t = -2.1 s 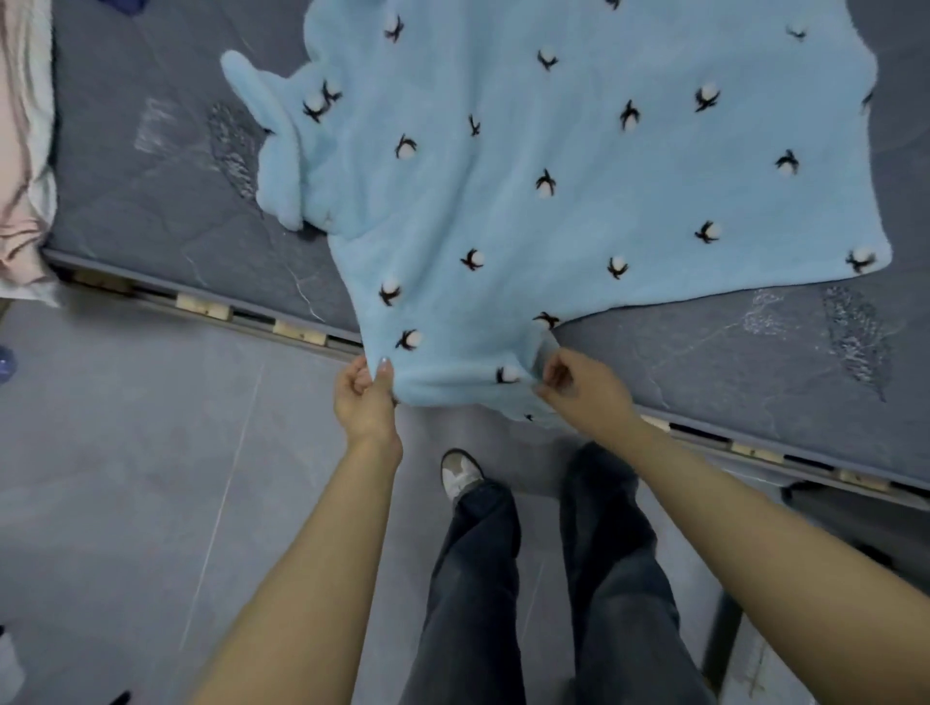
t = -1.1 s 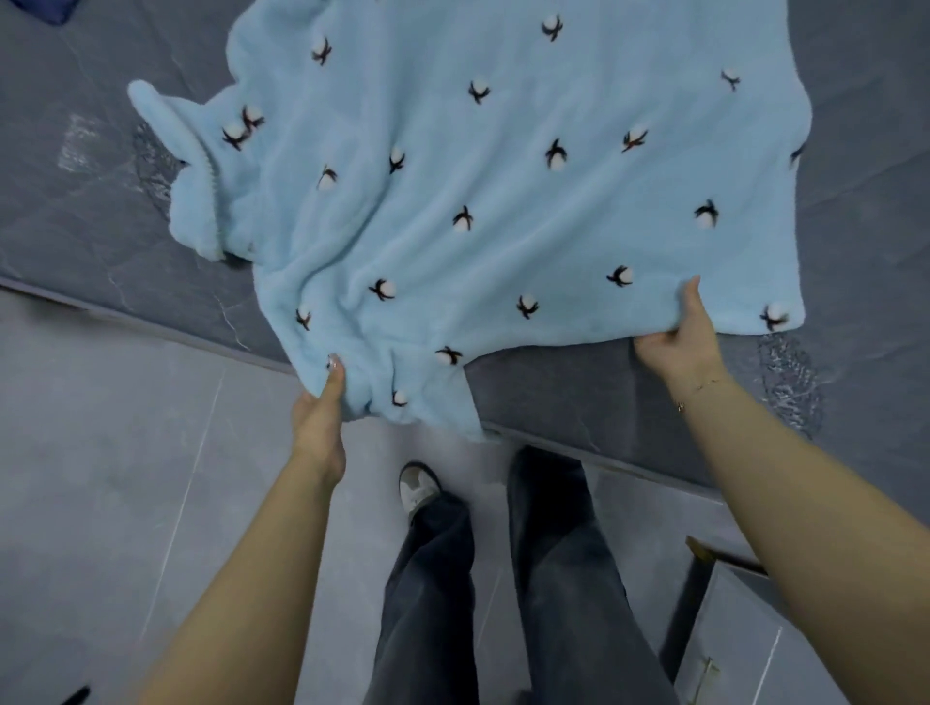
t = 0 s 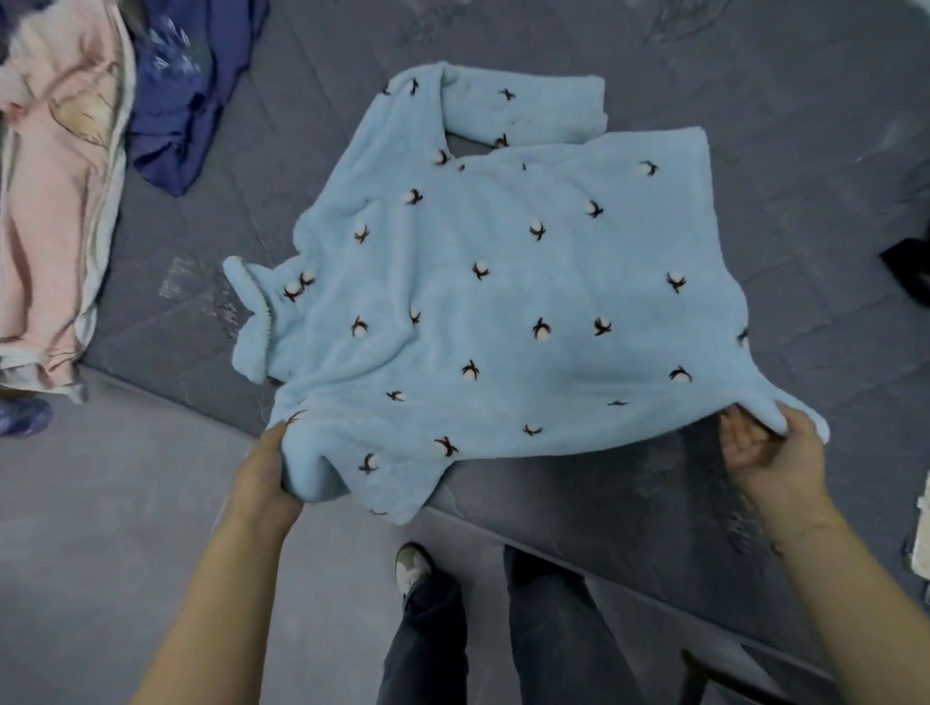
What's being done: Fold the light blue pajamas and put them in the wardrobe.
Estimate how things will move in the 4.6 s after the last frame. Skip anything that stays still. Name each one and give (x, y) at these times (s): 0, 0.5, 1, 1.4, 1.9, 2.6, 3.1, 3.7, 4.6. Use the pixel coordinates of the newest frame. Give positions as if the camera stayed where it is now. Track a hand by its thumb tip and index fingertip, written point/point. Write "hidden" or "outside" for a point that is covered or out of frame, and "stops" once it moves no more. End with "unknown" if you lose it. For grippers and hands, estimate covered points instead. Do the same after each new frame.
light blue fleece pajama top: (487, 305) (489, 263) (493, 262) (512, 305) (505, 312) (441, 313) (451, 293) (455, 301) (468, 307)
left hand: (290, 420)/(303, 413) (377, 334)/(329, 321) (482, 342)/(494, 347) (503, 394)/(501, 398) (441, 444)/(435, 436) (335, 431)/(347, 419) (330, 391)/(312, 374) (280, 409)/(277, 426) (328, 346)/(318, 359)
right hand: (765, 402)/(750, 390) (715, 304)/(695, 302) (709, 311)/(683, 317) (761, 393)/(733, 396) (572, 462)/(567, 461) (412, 407)/(409, 416) (427, 294)/(434, 258) (439, 387)/(444, 391) (677, 373)/(680, 357)

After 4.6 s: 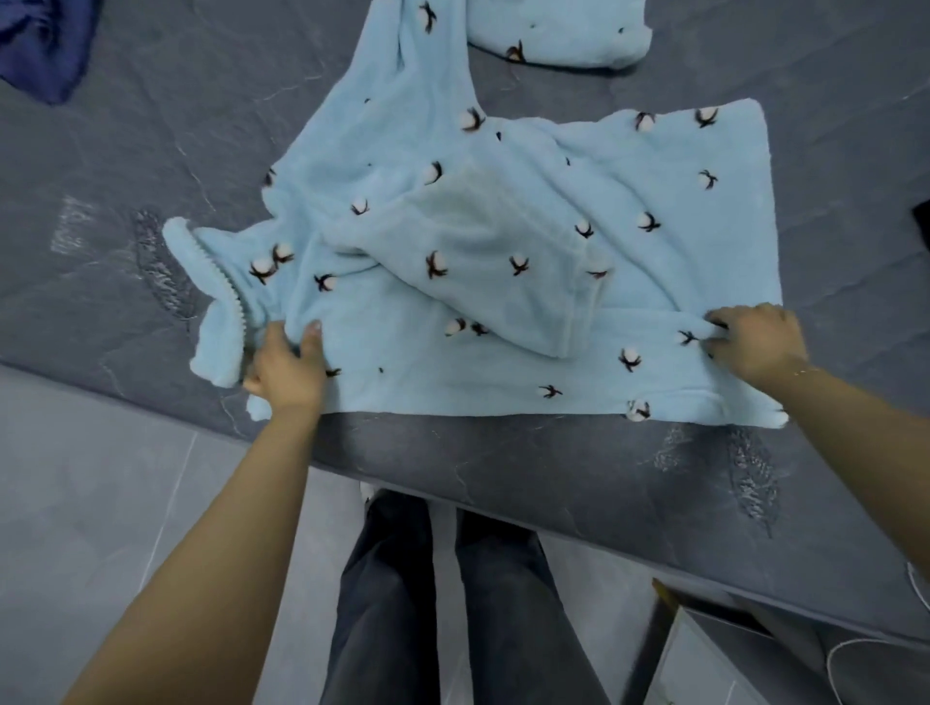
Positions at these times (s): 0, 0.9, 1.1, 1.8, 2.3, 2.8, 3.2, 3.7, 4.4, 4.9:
light blue fleece pajama top: (480, 269) (472, 267) (483, 266) (501, 265) (511, 263) (512, 251) (501, 259) (500, 255) (521, 228) (519, 274)
left hand: (307, 322)/(294, 336) (432, 363)/(401, 314) (425, 340)/(399, 312) (447, 362)/(454, 365) (585, 355)/(577, 321) (566, 296)/(548, 257) (528, 163)/(506, 122) (468, 144)/(467, 110) (502, 123)/(500, 97) (521, 205)/(504, 203)
right hand: (711, 344)/(711, 324) (542, 287)/(543, 299) (630, 276)/(634, 264) (752, 320)/(741, 306) (682, 347)/(696, 301) (686, 292)/(680, 280) (691, 160)/(697, 119) (737, 90)/(749, 104) (757, 143)/(764, 125) (754, 154)/(750, 102)

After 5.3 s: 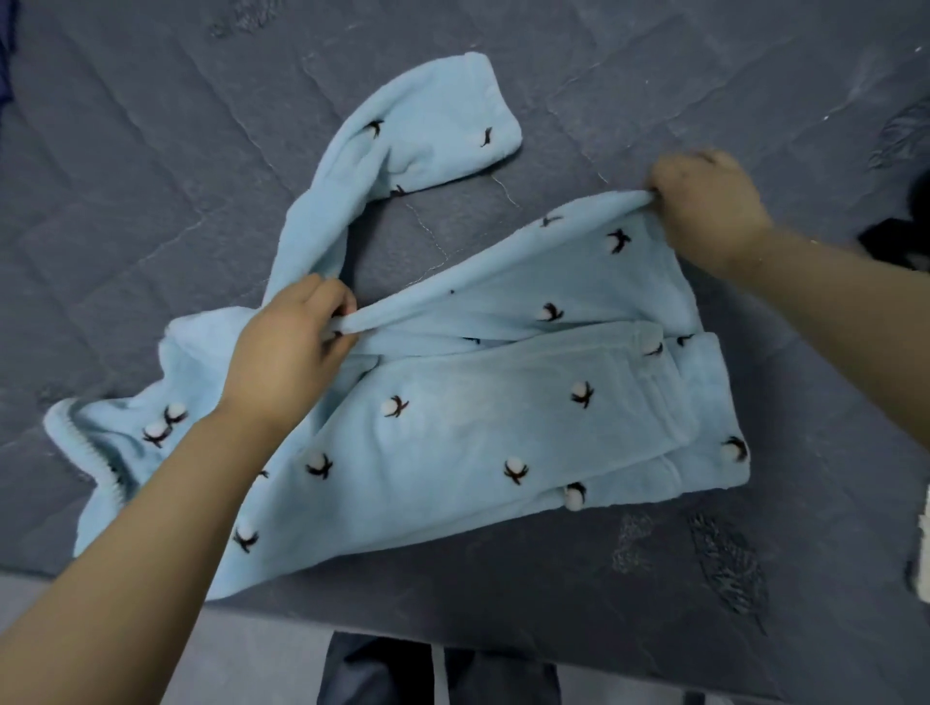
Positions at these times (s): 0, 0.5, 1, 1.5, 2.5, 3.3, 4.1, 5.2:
light blue fleece pajama top: (400, 407) (408, 441) (411, 432) (412, 426) (403, 423) (345, 445) (370, 440) (392, 433)
left hand: (352, 326)/(346, 318) (386, 473)/(417, 439) (458, 346)/(440, 346) (511, 381)/(510, 330) (242, 382)/(259, 325) (150, 446)/(155, 429) (182, 398)/(179, 384) (274, 401)/(308, 347)
right hand: (671, 197)/(668, 191) (682, 434)/(680, 427) (647, 286)/(678, 306) (569, 377)/(573, 321) (326, 350)/(342, 363) (339, 403)/(338, 405) (388, 466)/(417, 429) (574, 401)/(557, 388)

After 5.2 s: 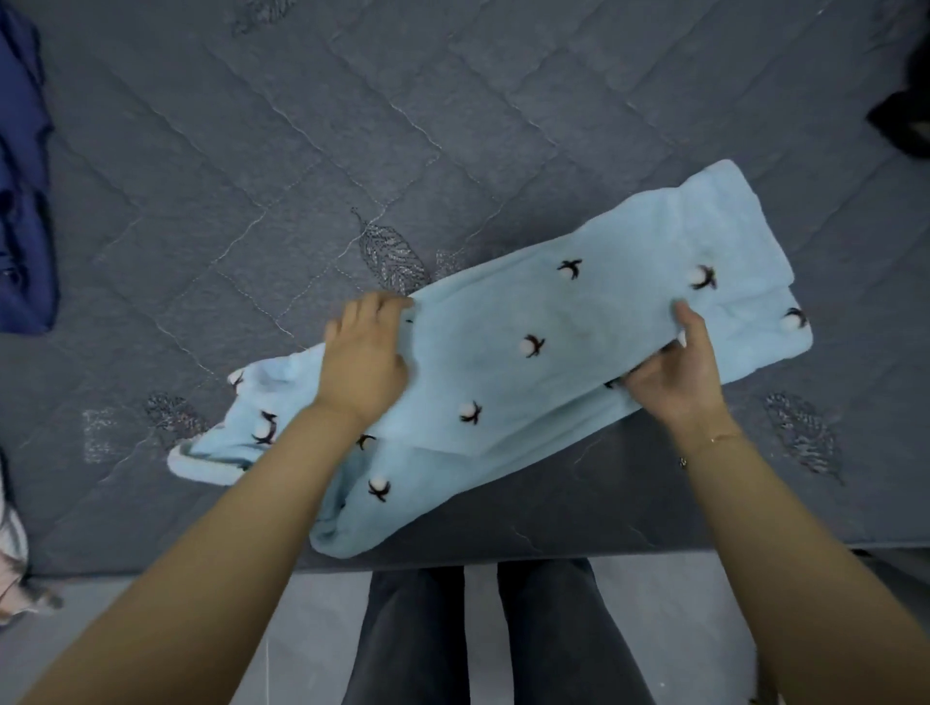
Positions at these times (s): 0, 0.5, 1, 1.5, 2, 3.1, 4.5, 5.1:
light blue fleece pajama top: (501, 363) (508, 366) (512, 363) (512, 371) (505, 369) (562, 372) (377, 425) (362, 429)
left hand: (391, 355)/(407, 303) (508, 389)/(502, 331) (424, 382)/(382, 423) (427, 403)/(335, 399) (551, 385)/(543, 325) (710, 230)/(685, 204) (234, 377)/(252, 368) (276, 472)/(291, 458)
right hand: (666, 297)/(638, 296) (702, 295)/(689, 301) (733, 238)/(745, 234) (713, 304)/(713, 336) (717, 307)/(722, 342) (759, 368)/(743, 375) (327, 565)/(336, 499) (364, 466)/(358, 409)

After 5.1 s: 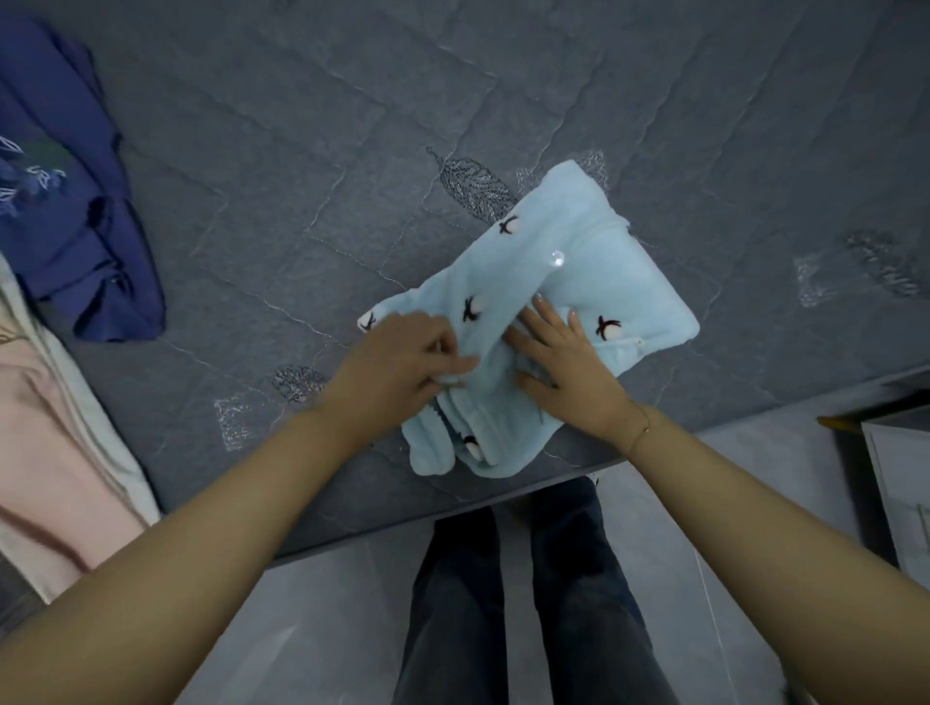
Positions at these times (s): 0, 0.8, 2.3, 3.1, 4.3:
light blue fleece pajama top: (523, 320) (523, 322) (546, 385) (554, 369) (564, 358)
left hand: (463, 371)/(471, 356) (426, 323)/(411, 324) (405, 246)/(432, 278) (477, 424)/(472, 438) (456, 235)/(471, 232)
right hand: (519, 368)/(503, 313) (523, 341)/(520, 296) (658, 290)/(642, 289) (665, 396)/(655, 407) (633, 233)/(626, 236)

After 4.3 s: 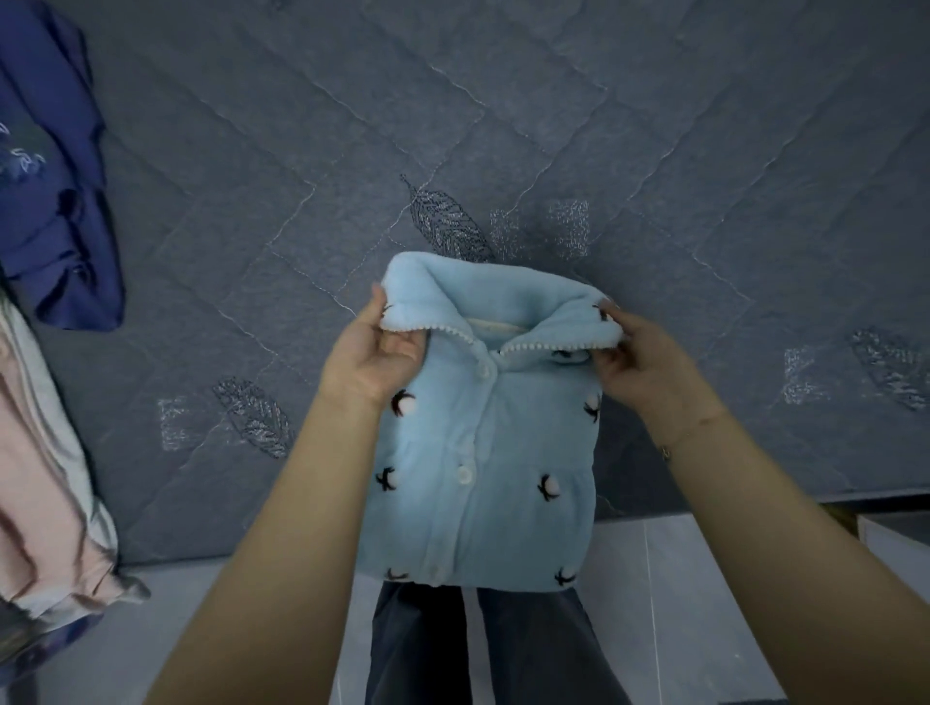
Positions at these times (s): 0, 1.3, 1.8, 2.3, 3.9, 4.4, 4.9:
light blue fleece pajama top: (487, 429) (461, 447) hidden hidden hidden hidden hidden
left hand: (393, 285)/(410, 283) (425, 451)/(436, 431) unknown
right hand: (589, 305)/(581, 307) (516, 461)/(513, 439) unknown

